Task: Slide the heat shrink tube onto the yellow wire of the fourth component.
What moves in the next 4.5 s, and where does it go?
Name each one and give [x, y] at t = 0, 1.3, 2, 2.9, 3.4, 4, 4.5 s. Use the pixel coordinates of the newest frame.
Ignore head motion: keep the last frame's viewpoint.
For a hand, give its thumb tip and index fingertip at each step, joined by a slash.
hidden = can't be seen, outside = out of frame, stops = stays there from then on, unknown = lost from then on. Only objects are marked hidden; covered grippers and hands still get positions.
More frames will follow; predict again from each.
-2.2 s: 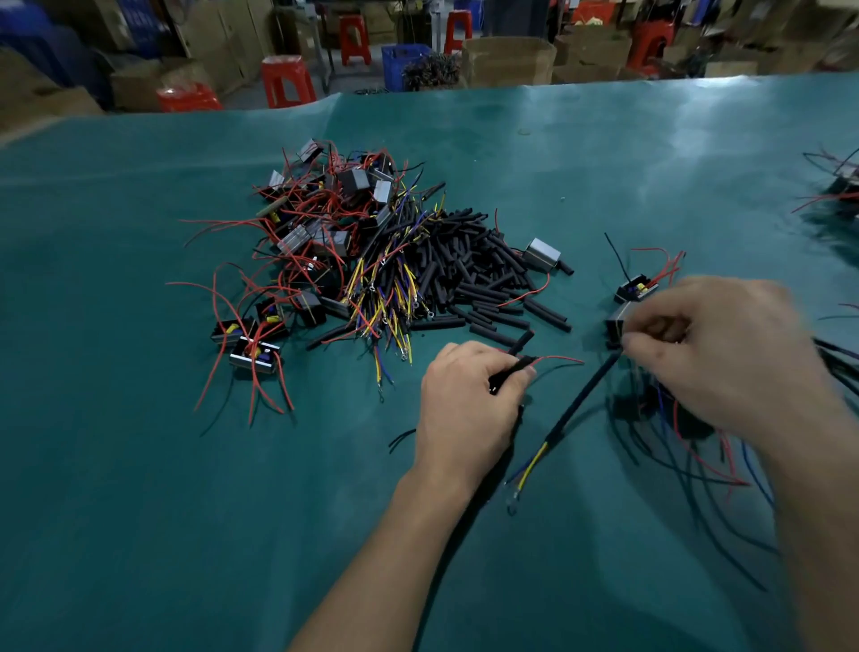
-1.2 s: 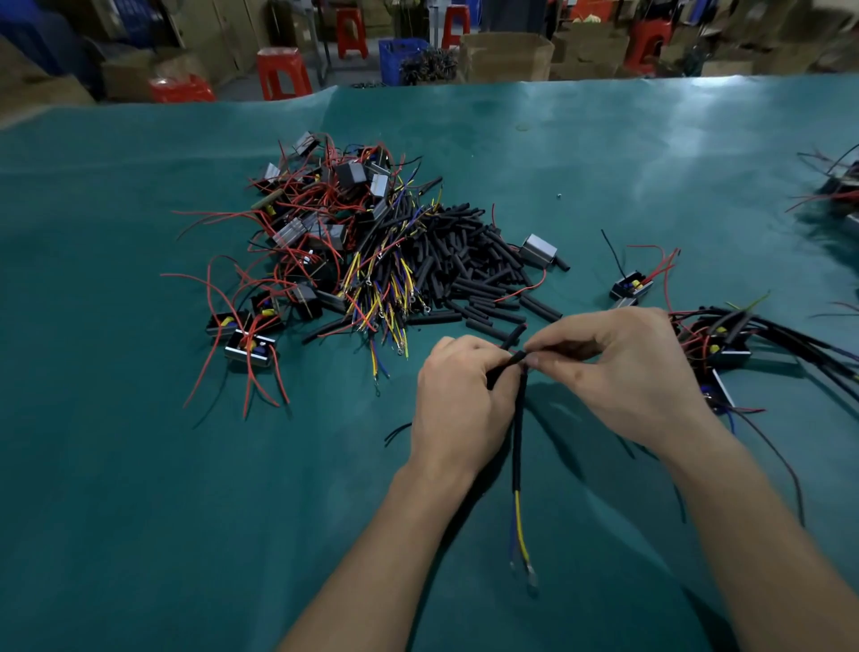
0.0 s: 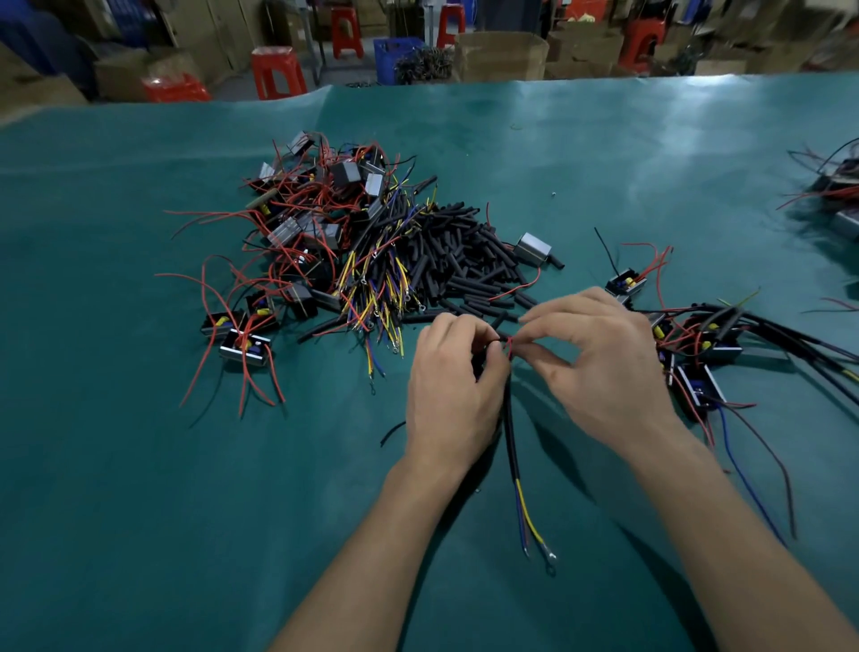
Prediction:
left hand: [493, 343]/[493, 350] [507, 351]/[514, 343] [507, 349]/[510, 344] [508, 347]/[511, 340] [504, 351]/[507, 348] [503, 344]/[502, 348] [502, 343]/[498, 346]
right hand: [520, 345]/[522, 338] [520, 352]/[521, 339] [518, 352]/[517, 351] [522, 353]/[519, 346] [545, 334]/[531, 344] [522, 345]/[518, 317] [511, 349]/[530, 321]

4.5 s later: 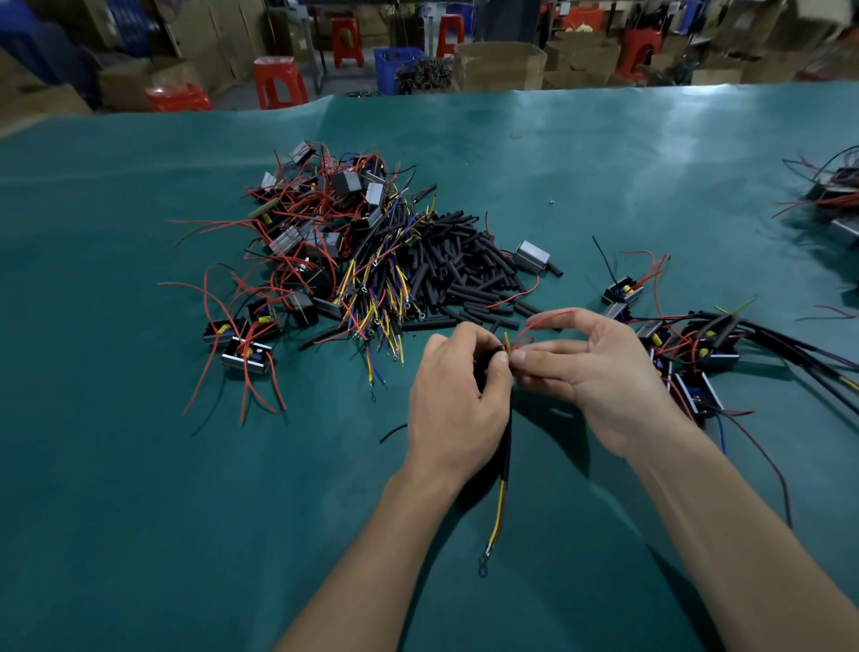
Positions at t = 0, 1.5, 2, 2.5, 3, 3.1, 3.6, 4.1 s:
black-sleeved cable with yellow and purple wires: [506, 454] [538, 439] [545, 442] [561, 437] [567, 440] [568, 441] [574, 440] [581, 439]
black module with red wires: hidden [488, 404] [485, 412] [477, 416] [487, 420] [486, 423] [493, 421] [507, 427]
left hand: [501, 351]/[497, 354] [490, 337]/[497, 333] [489, 351]/[508, 355] [491, 362]/[504, 358] [470, 420]/[438, 385] [493, 508]/[446, 425] [498, 472]/[475, 430] [475, 475]/[491, 418]
right hand: [510, 358]/[529, 329] [512, 345]/[513, 339] [512, 348]/[508, 340] [511, 344]/[510, 328] [512, 347]/[511, 343] [515, 346]/[515, 341] stops

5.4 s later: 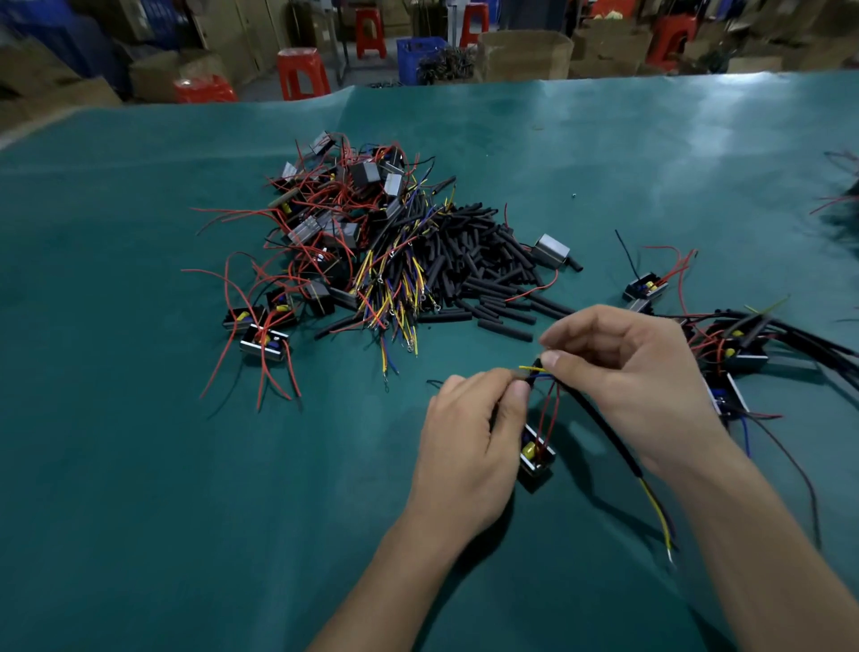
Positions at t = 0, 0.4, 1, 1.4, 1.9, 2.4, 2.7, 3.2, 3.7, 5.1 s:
black-sleeved cable with yellow and purple wires: [621, 449] [614, 460] [610, 464] [627, 450] [634, 452] [534, 382] [534, 381] [538, 377] [542, 376] [577, 474]
black module with red wires: [534, 453] [533, 446] [526, 447] [532, 459] [522, 454] [522, 457] [517, 454] [514, 445] [513, 438] [495, 440]
black heat shrink tube: [529, 378] [530, 388] [524, 396] [527, 410] [522, 409] [521, 408] [519, 408] [517, 402] [515, 398] [499, 403]
left hand: [520, 381]/[534, 390] [504, 413]/[532, 392] [501, 399]/[528, 387] [516, 395]/[538, 385] [516, 393]/[531, 375] [514, 388]/[527, 368] [515, 384]/[525, 375] [498, 373]/[484, 379] [525, 371]/[536, 368] [519, 375]/[535, 363]
right hand: [537, 359]/[543, 348] [549, 359]/[554, 346] [549, 365]/[557, 351] [544, 368]/[549, 352] [547, 367]/[545, 346] [545, 366]/[529, 348] [548, 368]/[535, 345] [551, 363]/[554, 343] [555, 358]/[562, 339] [540, 363]/[511, 352]

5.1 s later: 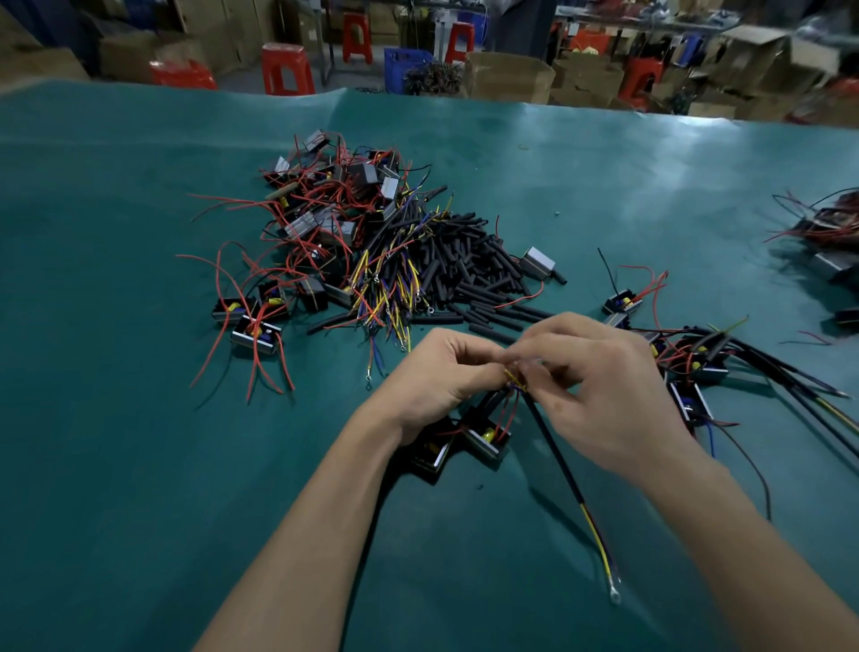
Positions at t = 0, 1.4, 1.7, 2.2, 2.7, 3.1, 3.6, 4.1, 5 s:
black-sleeved cable with yellow and purple wires: [564, 470] [560, 459] [562, 464] [564, 468] [571, 480] [575, 487] stops
black module with red wires: [487, 437] [480, 427] [479, 433] [475, 440] [477, 440] [475, 453] stops
black heat shrink tube: [491, 402] [490, 396] [486, 400] [484, 404] [485, 408] [490, 415] [489, 417] [489, 421] [484, 416]
left hand: [511, 377]/[527, 366] [515, 373]/[518, 372] [511, 381]/[519, 378] [507, 383]/[518, 378] [509, 395]/[520, 390] [511, 399]/[520, 395] [505, 403]/[517, 397] [512, 406]/[518, 400] [513, 400]/[511, 398]
right hand: [532, 365]/[507, 353] [528, 356]/[548, 325] [533, 360]/[531, 331] [521, 363]/[503, 330] [540, 372]/[519, 336] [534, 392]/[530, 359] [520, 397]/[502, 357] [525, 403]/[538, 382] [531, 390]/[512, 374]

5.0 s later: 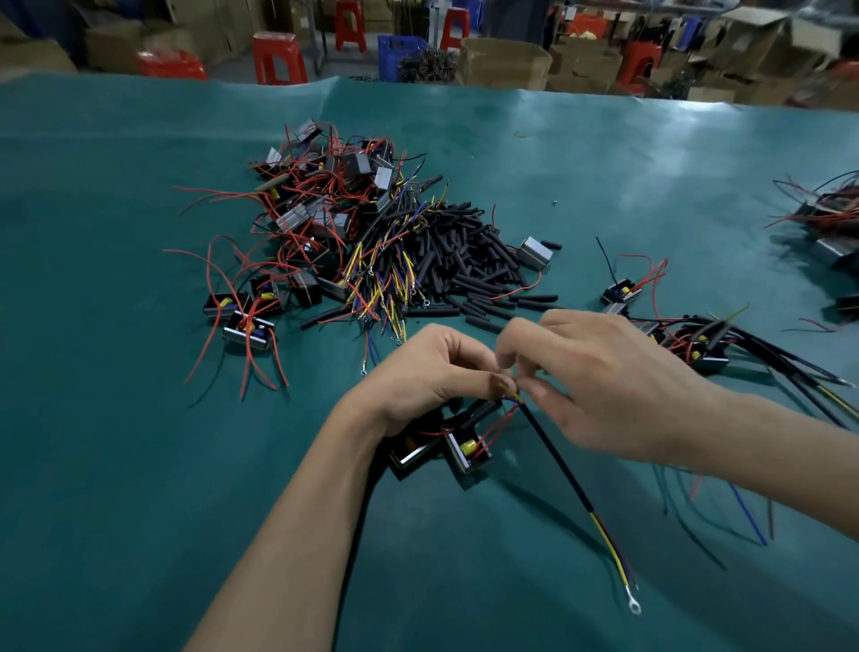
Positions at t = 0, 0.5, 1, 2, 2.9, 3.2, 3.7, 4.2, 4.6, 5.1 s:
black-sleeved cable with yellow and purple wires: [572, 481] [562, 456] [622, 388] [605, 371] [578, 371] [578, 368] [558, 361] [576, 389] [581, 390] [524, 366]
black module with red wires: [467, 449] [469, 425] [472, 424] [473, 431] [467, 429] [471, 430] [465, 432] [468, 442] stops
black heat shrink tube: [481, 410] [484, 387] hidden hidden hidden [505, 374] [507, 380] [511, 381] [507, 387] [513, 380]
left hand: [510, 394]/[508, 392] [498, 372]/[504, 366] [509, 379]/[513, 366] [507, 396]/[507, 383] [507, 380]/[507, 370] [498, 379]/[502, 370] [501, 388]/[507, 377] [503, 388]/[525, 379] [502, 389]/[520, 380] [505, 389]/[515, 376]
right hand: [529, 384]/[508, 368] [518, 362]/[531, 333] [528, 371]/[537, 337] [527, 389]/[526, 352] [528, 380]/[519, 362] [530, 378]/[523, 374] [527, 381]/[526, 379] [527, 397]/[529, 381] [524, 393]/[524, 384] [527, 375]/[532, 377]

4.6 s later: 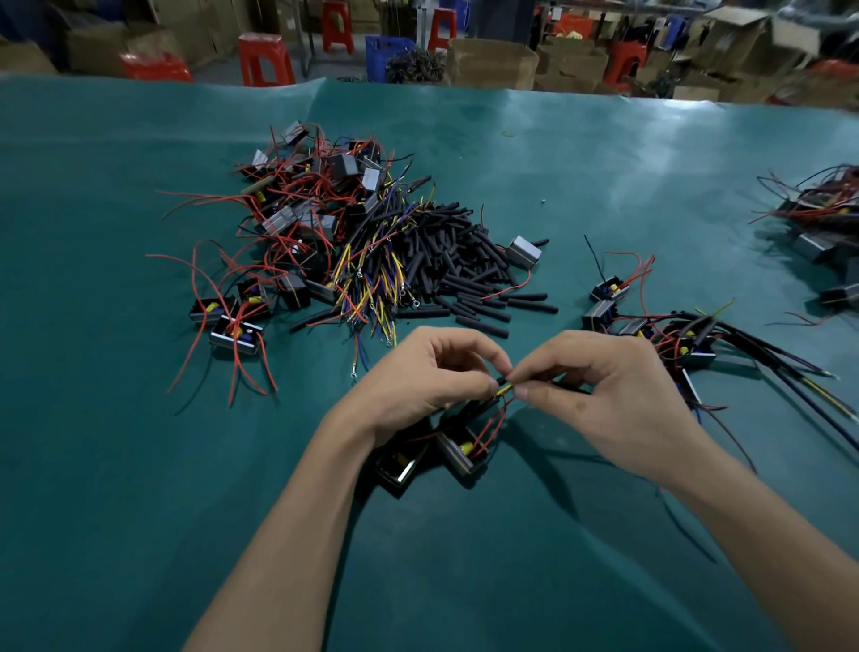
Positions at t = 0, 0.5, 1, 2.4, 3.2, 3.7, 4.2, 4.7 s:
black-sleeved cable with yellow and purple wires: [570, 387] [514, 365] [559, 385] [523, 360] [560, 390] [522, 375] [519, 375] [513, 373]
black heat shrink tube: [497, 386] [503, 380] [503, 376] [509, 374] [509, 377] [514, 387] stops
left hand: [492, 388]/[510, 379] [496, 388]/[505, 375] [494, 385]/[495, 376] [502, 384]/[502, 378] [499, 383]/[507, 377] [502, 391]/[508, 387] [502, 388]/[506, 396] [501, 385]/[504, 393]
right hand: [514, 392]/[514, 383] [517, 374]/[521, 375] [518, 371]/[514, 382] [524, 367]/[521, 374] [528, 370]/[525, 377] [525, 385]/[524, 390] [523, 382]/[524, 391] [519, 377]/[516, 381]

